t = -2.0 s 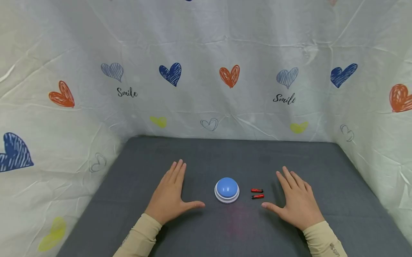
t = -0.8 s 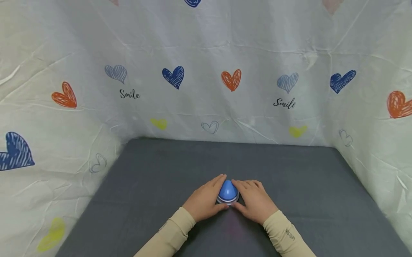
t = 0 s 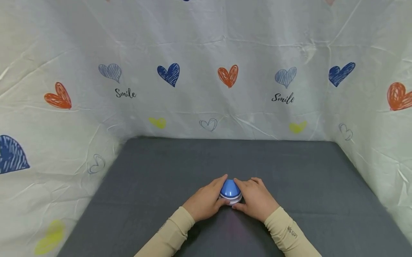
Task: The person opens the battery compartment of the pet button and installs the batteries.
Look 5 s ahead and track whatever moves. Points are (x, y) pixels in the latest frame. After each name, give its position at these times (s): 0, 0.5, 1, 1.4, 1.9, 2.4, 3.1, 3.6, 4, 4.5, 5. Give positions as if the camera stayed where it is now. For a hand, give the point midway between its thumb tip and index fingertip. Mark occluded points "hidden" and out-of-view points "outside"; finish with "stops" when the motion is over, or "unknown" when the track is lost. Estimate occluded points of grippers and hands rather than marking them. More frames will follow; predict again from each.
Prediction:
right hand: (221, 190) (222, 188) (223, 183) (223, 183) (223, 184) (217, 191) (218, 196) stops

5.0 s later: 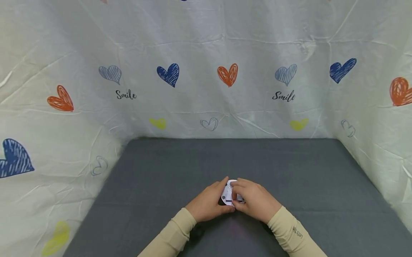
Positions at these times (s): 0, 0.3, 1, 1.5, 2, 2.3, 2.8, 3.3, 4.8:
white battery cover: (231, 196) (230, 195) (270, 191) (280, 195) stops
red and black battery: hidden hidden (259, 189) (259, 189) (257, 189) (256, 186) (236, 195) (234, 197) (234, 199)
right hand: (222, 198) (223, 198) (258, 195) (262, 193) (246, 188) (245, 185) (227, 194) (224, 194) (228, 192)

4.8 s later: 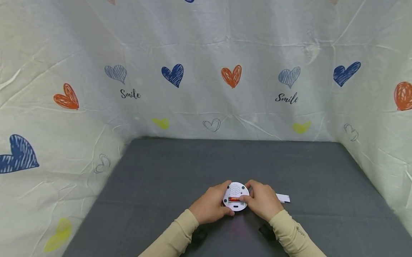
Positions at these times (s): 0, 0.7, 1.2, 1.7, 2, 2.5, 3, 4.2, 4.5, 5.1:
red and black battery: (261, 197) (261, 197) (257, 197) (238, 192) (237, 193) (237, 196) (237, 200) stops
right hand: (229, 192) (241, 187) (244, 194) (225, 192) (218, 197) (219, 195) (222, 196) (249, 192) (264, 199) (262, 198)

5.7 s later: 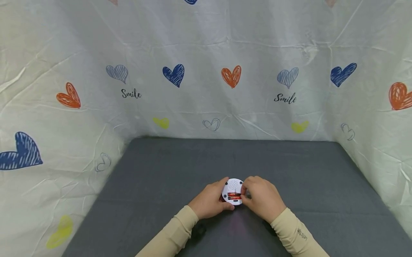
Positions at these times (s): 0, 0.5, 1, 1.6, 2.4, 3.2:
right hand: (231, 193) (223, 199) (223, 197) (223, 197) (223, 188) (234, 186)

